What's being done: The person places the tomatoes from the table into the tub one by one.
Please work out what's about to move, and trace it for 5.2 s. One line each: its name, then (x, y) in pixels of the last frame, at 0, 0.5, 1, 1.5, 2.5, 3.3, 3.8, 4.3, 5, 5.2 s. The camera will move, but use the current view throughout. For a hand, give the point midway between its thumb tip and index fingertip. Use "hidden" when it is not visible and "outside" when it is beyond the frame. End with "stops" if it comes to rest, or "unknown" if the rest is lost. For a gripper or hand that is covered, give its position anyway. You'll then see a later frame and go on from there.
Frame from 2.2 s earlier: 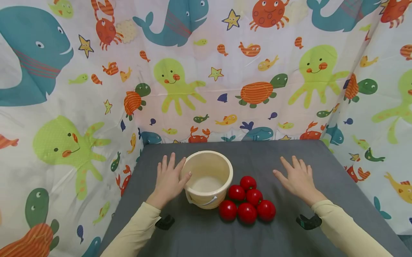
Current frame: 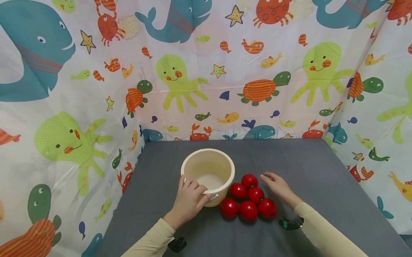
red tomato: (256, 195) (256, 195) (255, 195) (255, 193) (261, 167) (228, 154) (207, 165) (204, 175) (209, 187) (209, 187)
right hand: (263, 175) (257, 183) (257, 185) (258, 187) (263, 158) (232, 145) (210, 156) (204, 167) (205, 169) (205, 165)

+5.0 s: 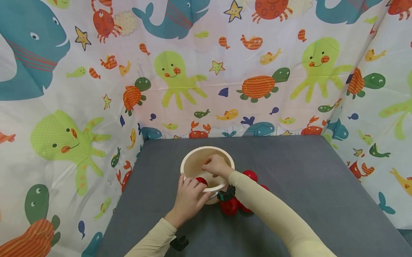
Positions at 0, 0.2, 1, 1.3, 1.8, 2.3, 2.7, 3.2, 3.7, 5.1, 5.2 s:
red tomato: (263, 188) (263, 188) (263, 188) (263, 188) (263, 188) (263, 195) (262, 195) (262, 183) (252, 155) (206, 163) (207, 164)
right hand: (205, 166) (205, 163) (248, 144) (261, 150) (266, 171) (262, 183) (260, 186) (261, 174) (253, 146) (208, 155) (207, 157)

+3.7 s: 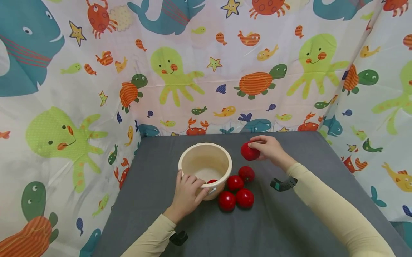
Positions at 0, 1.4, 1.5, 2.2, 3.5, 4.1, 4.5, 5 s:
red tomato: (250, 151) (205, 159) (205, 161) (204, 167) (210, 171) stops
right hand: (250, 143) (205, 152) (205, 153) (202, 160) (210, 149) (256, 135) (266, 144) (265, 155)

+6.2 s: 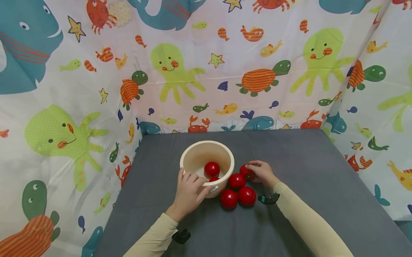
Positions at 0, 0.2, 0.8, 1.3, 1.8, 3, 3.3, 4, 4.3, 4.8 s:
red tomato: (247, 171) (248, 172) (256, 165) (251, 140) (234, 134) (206, 158) (207, 160) (207, 164) (208, 166) (206, 169)
right hand: (248, 164) (249, 164) (257, 156) (253, 131) (236, 126) (205, 150) (206, 152) (205, 157) stops

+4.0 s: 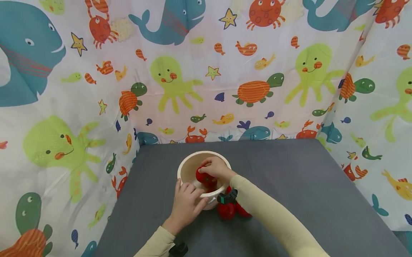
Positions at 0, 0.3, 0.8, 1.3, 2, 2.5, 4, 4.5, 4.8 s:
red tomato: (204, 175) (204, 177) (203, 180) (201, 188) stops
right hand: (202, 168) (202, 170) (202, 171) (202, 169) (208, 157) (242, 147) (234, 181) stops

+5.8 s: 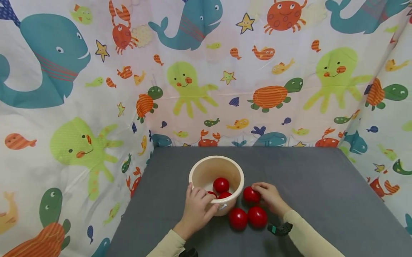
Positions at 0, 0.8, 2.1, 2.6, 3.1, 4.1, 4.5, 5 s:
red tomato: (252, 195) (263, 160) (219, 163) (215, 174) (217, 179) (217, 187) stops
right hand: (253, 185) (265, 150) (220, 154) (215, 166) (215, 171) (215, 169) (232, 155) (278, 151)

